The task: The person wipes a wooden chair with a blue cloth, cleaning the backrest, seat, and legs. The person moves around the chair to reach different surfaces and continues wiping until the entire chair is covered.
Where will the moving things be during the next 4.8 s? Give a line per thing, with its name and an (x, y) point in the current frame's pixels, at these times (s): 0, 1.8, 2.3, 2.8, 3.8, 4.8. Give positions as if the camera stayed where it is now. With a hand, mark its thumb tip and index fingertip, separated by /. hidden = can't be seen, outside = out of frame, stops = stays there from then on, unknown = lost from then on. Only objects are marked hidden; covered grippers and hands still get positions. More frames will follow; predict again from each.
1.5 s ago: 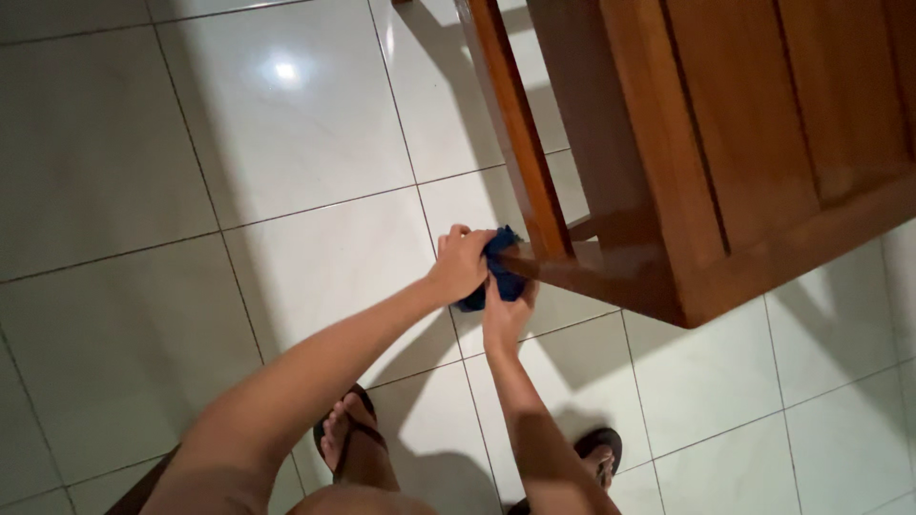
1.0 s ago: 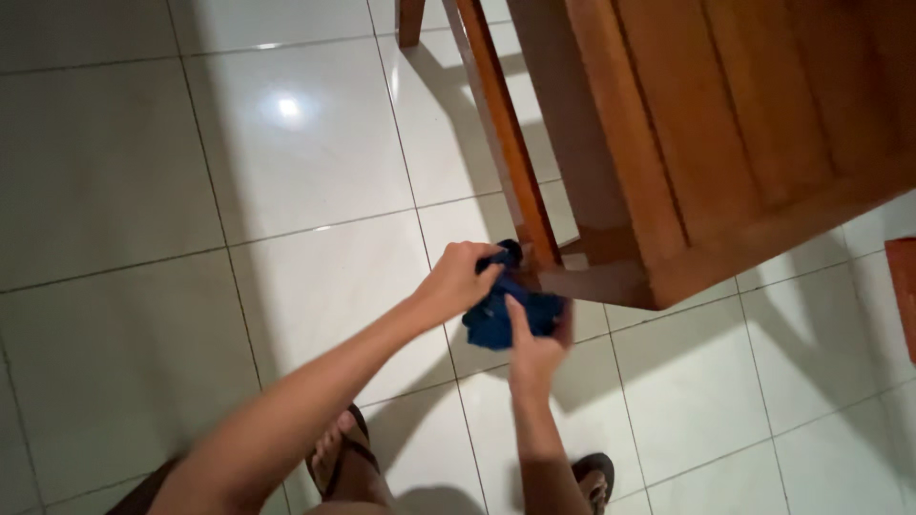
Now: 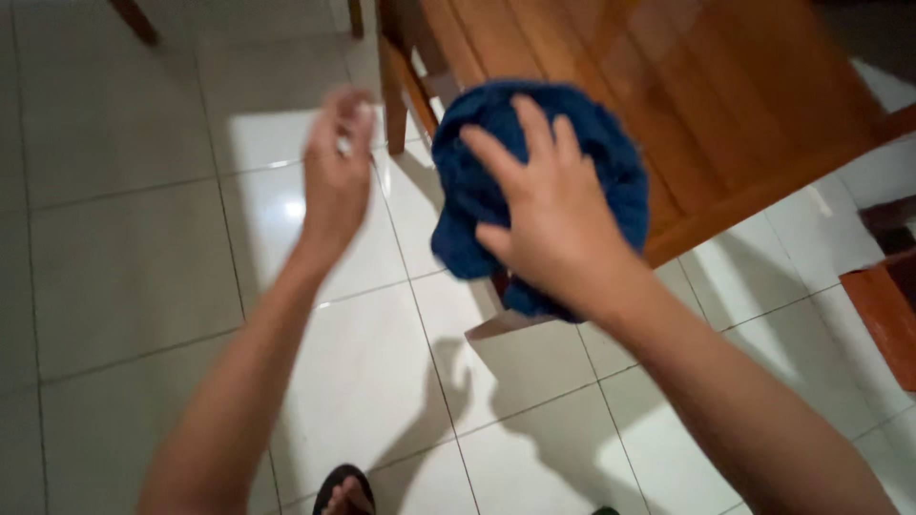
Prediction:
blue cloth: (538, 193) hidden (800, 435) (820, 422) (859, 397) (795, 366)
wooden chair with slatted seat: (658, 114) (647, 176) (666, 220) (673, 245) (672, 248) (715, 272)
left hand: (369, 118)/(377, 105) (398, 152)/(421, 172) (441, 171)/(456, 169) (485, 249)/(505, 265) (483, 275)/(499, 256) (479, 324)/(485, 300)

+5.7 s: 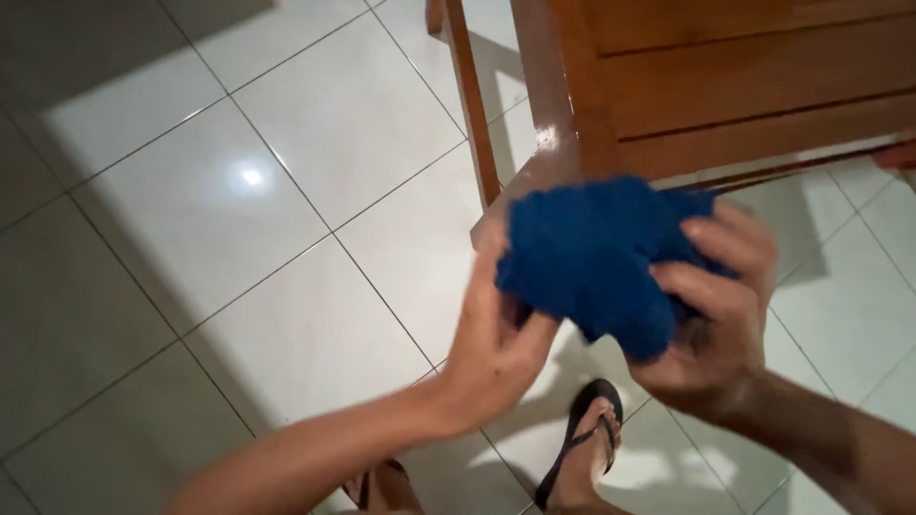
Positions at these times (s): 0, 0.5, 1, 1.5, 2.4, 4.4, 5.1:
blue cloth: (604, 260) (601, 254) (552, 267) (551, 287) (863, 16) outside hidden
wooden chair with slatted seat: (694, 79) (694, 79) (694, 79) (694, 79) (694, 79) outside outside
left hand: (565, 294)/(550, 220) (569, 284)/(583, 230) (548, 290)/(540, 246) (530, 278)/(522, 259) outside unknown
right hand: (602, 284)/(658, 267) (571, 285)/(615, 258) (543, 298)/(573, 274) (556, 319)/(565, 281) outside outside outside

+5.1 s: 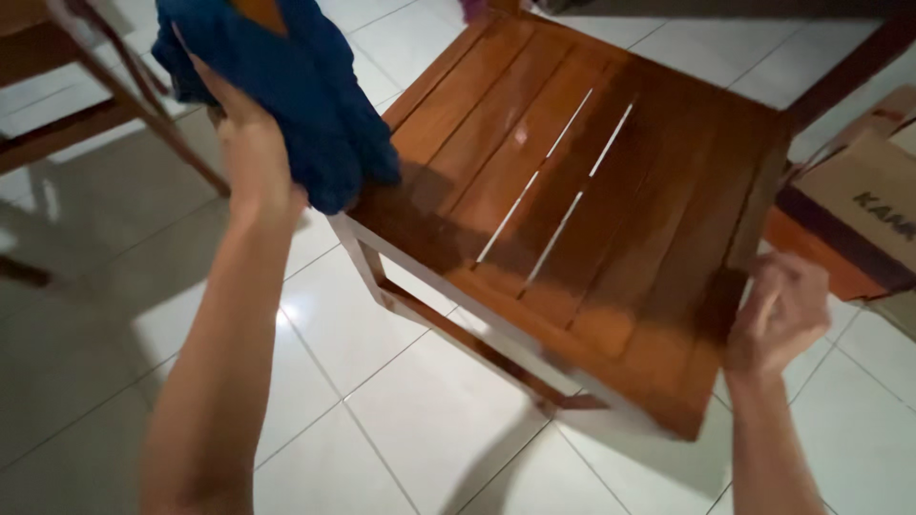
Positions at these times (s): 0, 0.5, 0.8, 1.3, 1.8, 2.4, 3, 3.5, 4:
blue cloth: (293, 97) (262, 257) (335, 304) (393, 415) outside (478, 513) outside (474, 482) (608, 497)
wooden chair with slatted seat: (572, 207) (504, 244) (578, 398) stops
left hand: (192, 66)/(230, 64) (250, 282)/(227, 260) (356, 339)/(347, 329) (404, 449)/(385, 411) outside outside outside outside/(434, 495) outside
right hand: (772, 280)/(747, 279) (677, 251)/(680, 227) (464, 430)/(454, 400) (424, 448)/(427, 393) outside/(794, 488) outside outside/(684, 491) (450, 500)/(452, 442) (592, 510)/(607, 477)

